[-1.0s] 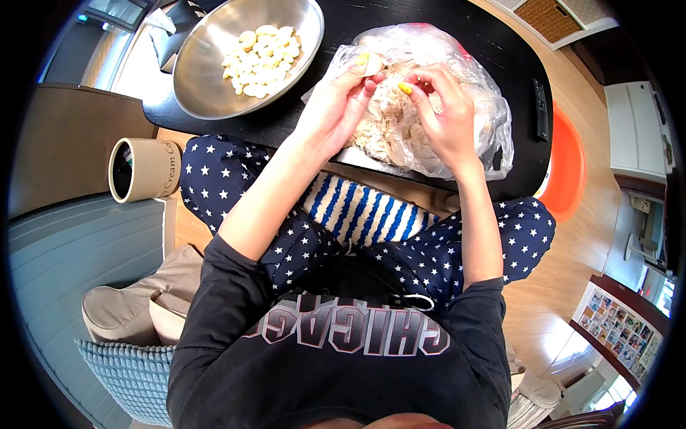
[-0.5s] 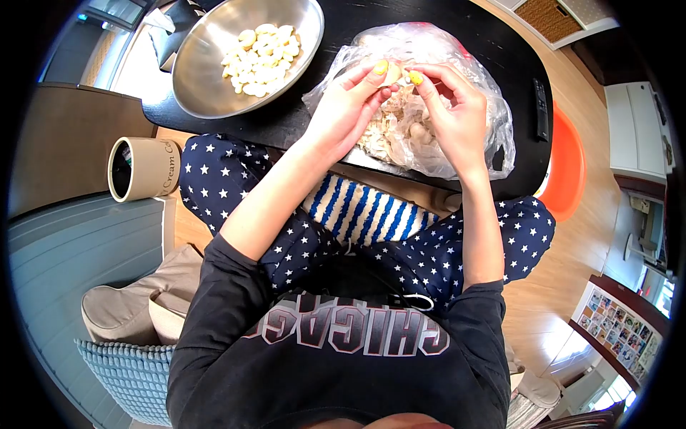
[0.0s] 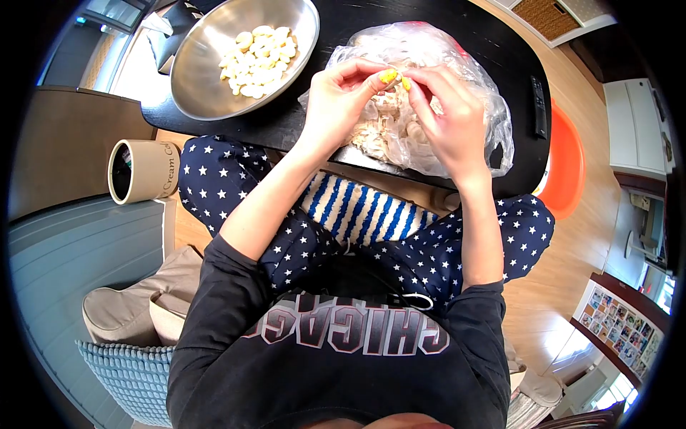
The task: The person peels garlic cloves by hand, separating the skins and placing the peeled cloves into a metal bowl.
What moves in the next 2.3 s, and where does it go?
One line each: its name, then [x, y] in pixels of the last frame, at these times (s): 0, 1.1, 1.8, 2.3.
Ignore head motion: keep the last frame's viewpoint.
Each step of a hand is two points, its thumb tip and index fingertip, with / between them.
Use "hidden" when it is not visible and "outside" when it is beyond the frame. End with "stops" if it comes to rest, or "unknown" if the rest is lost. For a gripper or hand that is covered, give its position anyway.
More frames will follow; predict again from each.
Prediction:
garlic clove: [393, 78] [376, 66] [392, 70] [393, 68]
left hand: [389, 80]/[390, 71] [361, 65]/[371, 58] [370, 71]/[383, 63] [373, 75]/[390, 70]
right hand: [409, 89]/[409, 77] [401, 89]/[403, 84] [420, 79]/[412, 69] [414, 80]/[413, 74]

